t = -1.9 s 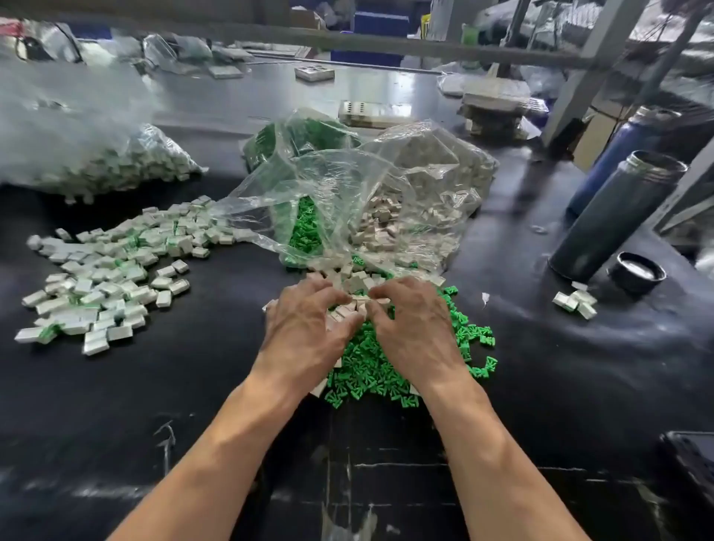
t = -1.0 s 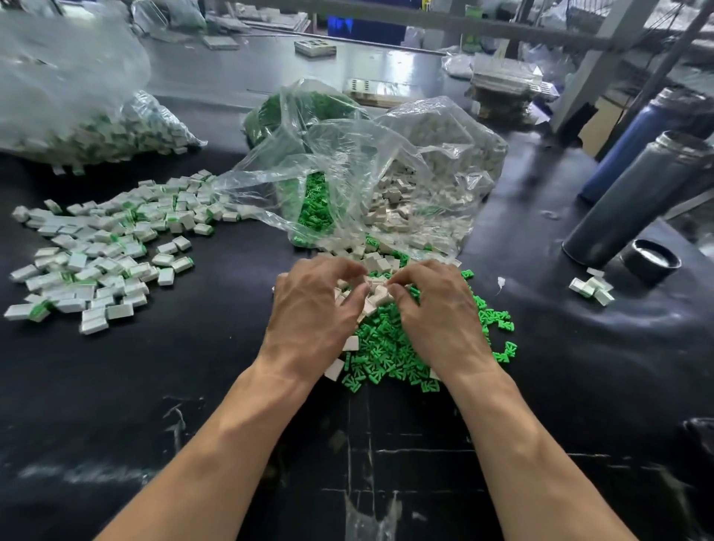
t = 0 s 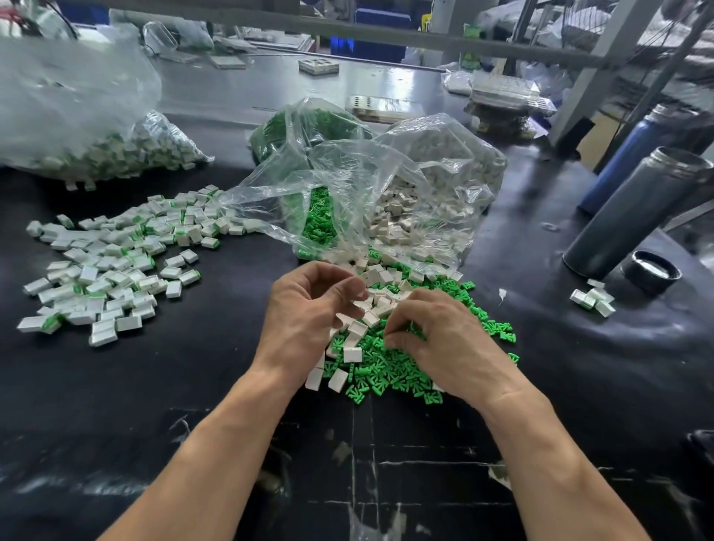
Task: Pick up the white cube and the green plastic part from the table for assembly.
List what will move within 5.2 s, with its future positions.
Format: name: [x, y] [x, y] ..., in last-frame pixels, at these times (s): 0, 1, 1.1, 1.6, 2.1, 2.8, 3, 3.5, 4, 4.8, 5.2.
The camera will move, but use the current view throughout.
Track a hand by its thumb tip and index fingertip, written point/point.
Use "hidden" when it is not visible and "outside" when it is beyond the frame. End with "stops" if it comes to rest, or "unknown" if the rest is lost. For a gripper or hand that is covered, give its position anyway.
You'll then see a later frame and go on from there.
white plastic cube: [360, 293] [379, 286] [377, 283] [377, 284] [381, 286] [380, 292] [380, 295] [380, 300] [380, 294] [382, 293] [386, 285]
left hand: [362, 281]/[354, 280] [381, 284]/[380, 279] [376, 283]/[379, 279] [379, 288]/[377, 282] [382, 289]/[381, 286] [382, 296]/[383, 291] [378, 301]/[382, 295] [374, 306]/[383, 299] [374, 301]/[381, 295] [382, 298]/[383, 294] [384, 286]/[385, 281]
right hand: [380, 341]/[386, 336] [391, 299]/[396, 268] [388, 299]/[392, 264] [388, 295]/[392, 290] [395, 290]/[400, 286] [390, 297]/[389, 296] [391, 299]/[387, 299] [391, 302]/[387, 305] [391, 301]/[386, 301] [390, 299]/[389, 303] [410, 269]/[379, 295]

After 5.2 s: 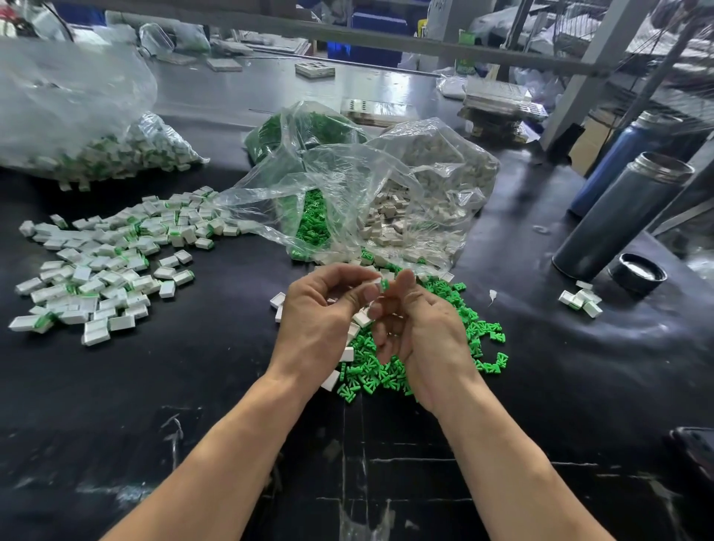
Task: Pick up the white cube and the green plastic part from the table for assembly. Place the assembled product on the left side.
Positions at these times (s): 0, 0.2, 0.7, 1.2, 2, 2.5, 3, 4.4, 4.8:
white plastic cube: [377, 286] [382, 286] [391, 288] [396, 287] hidden hidden hidden hidden hidden
left hand: [376, 286]/[376, 281] [379, 291]/[381, 285] [391, 293]/[392, 294] [397, 295]/[395, 292] [402, 294]/[403, 292] [402, 292]/[402, 291] [401, 291]/[401, 290] [260, 282]/[250, 275] [287, 285]/[281, 284]
right hand: [401, 269]/[370, 295] [398, 268]/[358, 315] [405, 272]/[352, 291] [407, 268]/[366, 306] [404, 272]/[362, 297] [405, 272]/[365, 279] [403, 269]/[360, 286] [394, 287]/[391, 295] [404, 287]/[404, 301]

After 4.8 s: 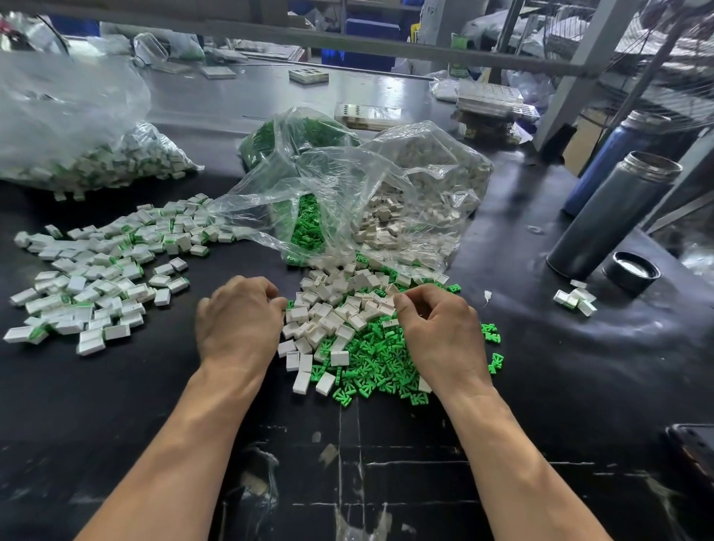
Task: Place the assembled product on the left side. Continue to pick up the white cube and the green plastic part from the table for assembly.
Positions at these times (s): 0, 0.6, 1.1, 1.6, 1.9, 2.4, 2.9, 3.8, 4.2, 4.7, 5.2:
white plastic cube: hidden hidden [324, 280] [368, 292] [370, 292] [370, 292] [369, 295] [370, 307] stops
green plastic clip: hidden hidden hidden [386, 287] [382, 288] [377, 290] [375, 293] [374, 306] [374, 309] hidden hidden
left hand: [282, 291]/[276, 290] [286, 289]/[279, 288] [332, 282]/[327, 270] [368, 298]/[373, 282] [372, 296]/[374, 288] [370, 298]/[371, 290] [371, 301]/[370, 290] [361, 314]/[372, 304] [364, 319]/[376, 308] [361, 311]/[374, 303] [364, 313]/[375, 306]
right hand: [398, 290]/[398, 303] [393, 316]/[398, 317] [365, 319]/[371, 319] [389, 291]/[387, 277] [388, 292]/[390, 282] [381, 295]/[382, 287] [377, 300]/[375, 293] [374, 310]/[375, 313] [376, 313]/[375, 316] [372, 310]/[372, 308] [372, 312]/[372, 315]

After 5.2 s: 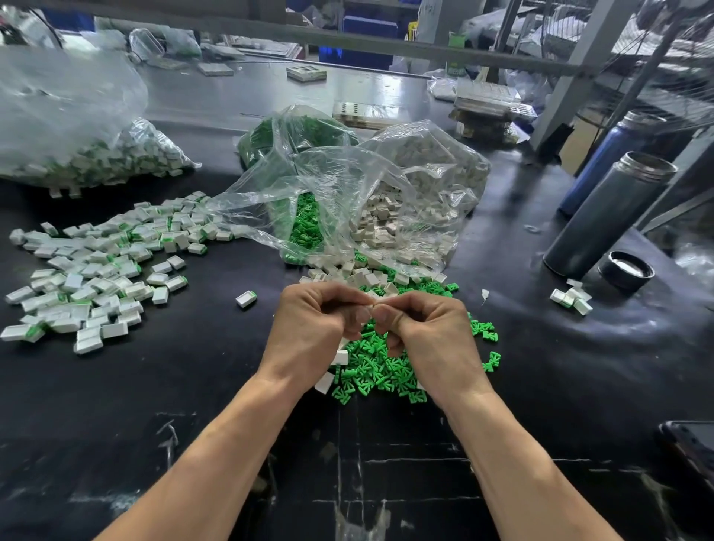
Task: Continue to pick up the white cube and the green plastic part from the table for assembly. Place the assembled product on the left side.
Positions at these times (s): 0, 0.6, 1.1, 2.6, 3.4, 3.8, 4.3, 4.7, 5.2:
white plastic cube: [369, 306] [368, 299] [378, 297] hidden hidden [383, 286] [372, 291] hidden hidden
left hand: [363, 312]/[374, 305] [369, 304]/[372, 288] [380, 306]/[387, 289] [398, 296]/[398, 290] [396, 298]/[396, 294] [387, 292]/[386, 286] [380, 300]/[375, 284] [306, 286]/[299, 276] [252, 287]/[240, 278]
right hand: [371, 310]/[371, 313] [381, 299]/[377, 313] [389, 296]/[384, 307] [407, 276]/[359, 293] [407, 278]/[361, 286] [405, 263]/[361, 296] [384, 284]/[381, 292] [393, 284]/[392, 300] [391, 303]/[393, 312]

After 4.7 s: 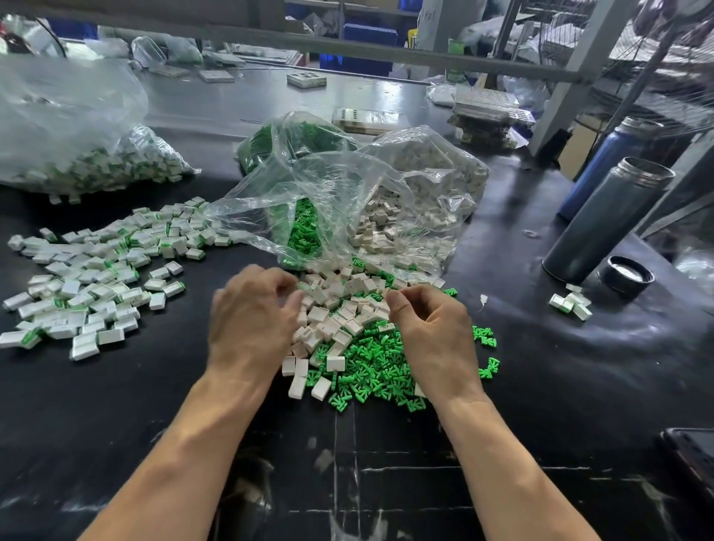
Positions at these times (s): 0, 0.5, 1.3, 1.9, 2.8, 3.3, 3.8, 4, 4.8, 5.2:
white plastic cube: hidden hidden hidden [362, 298] [368, 303] [366, 309] [363, 312] [366, 310] [370, 323] [367, 301]
left hand: [304, 291]/[296, 281] [250, 293]/[238, 283] [329, 323]/[336, 324] [363, 301]/[360, 289] [364, 307]/[366, 295] [367, 310]/[368, 300] [360, 318]/[374, 299] [358, 319]/[375, 300] [363, 326]/[377, 317] [364, 310]/[374, 292]
right hand: [390, 289]/[390, 305] [389, 309]/[391, 318] [381, 332]/[378, 334] [384, 297]/[380, 288] [375, 302]/[378, 298] [372, 306]/[372, 306] [375, 315]/[372, 316] [375, 312]/[373, 322] [372, 332]/[380, 338] [378, 305]/[373, 312]

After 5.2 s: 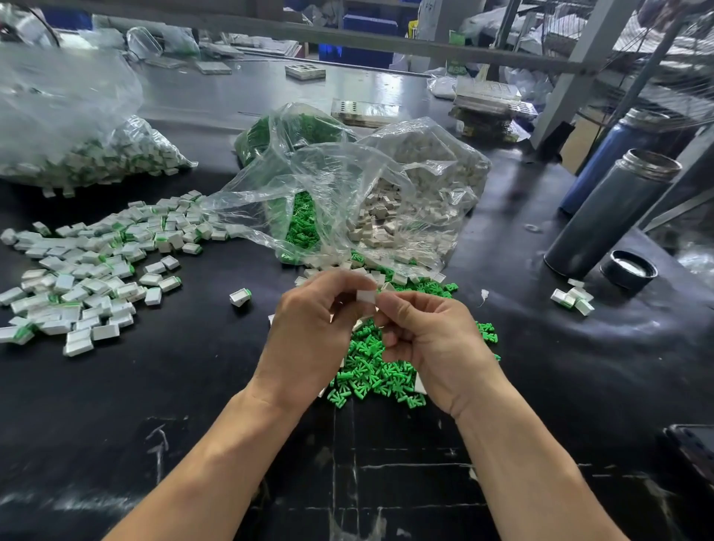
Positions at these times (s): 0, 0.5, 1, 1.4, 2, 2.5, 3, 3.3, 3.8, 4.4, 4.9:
white plastic cube: [366, 296] [364, 289] [392, 302] [395, 300] [380, 294] [368, 289] [303, 283] [270, 280] [220, 275] stops
green plastic clip: [377, 293] [371, 289] [397, 301] [390, 296] [381, 289] [374, 284] [258, 287] [247, 281] [226, 272] stops
left hand: [363, 306]/[373, 287] [368, 298]/[365, 287] [396, 308]/[395, 302] [398, 308]/[398, 304] [398, 305]/[397, 300] [379, 302]/[373, 282] [258, 285]/[250, 278] [237, 282]/[232, 274] [347, 324]/[350, 318] [342, 328]/[350, 323] [347, 318]/[344, 313]
right hand: [377, 300]/[373, 308] [384, 288]/[375, 294] [401, 275]/[353, 291] [408, 284]/[366, 291] [409, 276]/[368, 281] [380, 281]/[377, 293] [398, 287]/[398, 309] [394, 309]/[394, 314] [388, 325]/[393, 325] [374, 343]/[383, 335] [380, 313]/[391, 314]

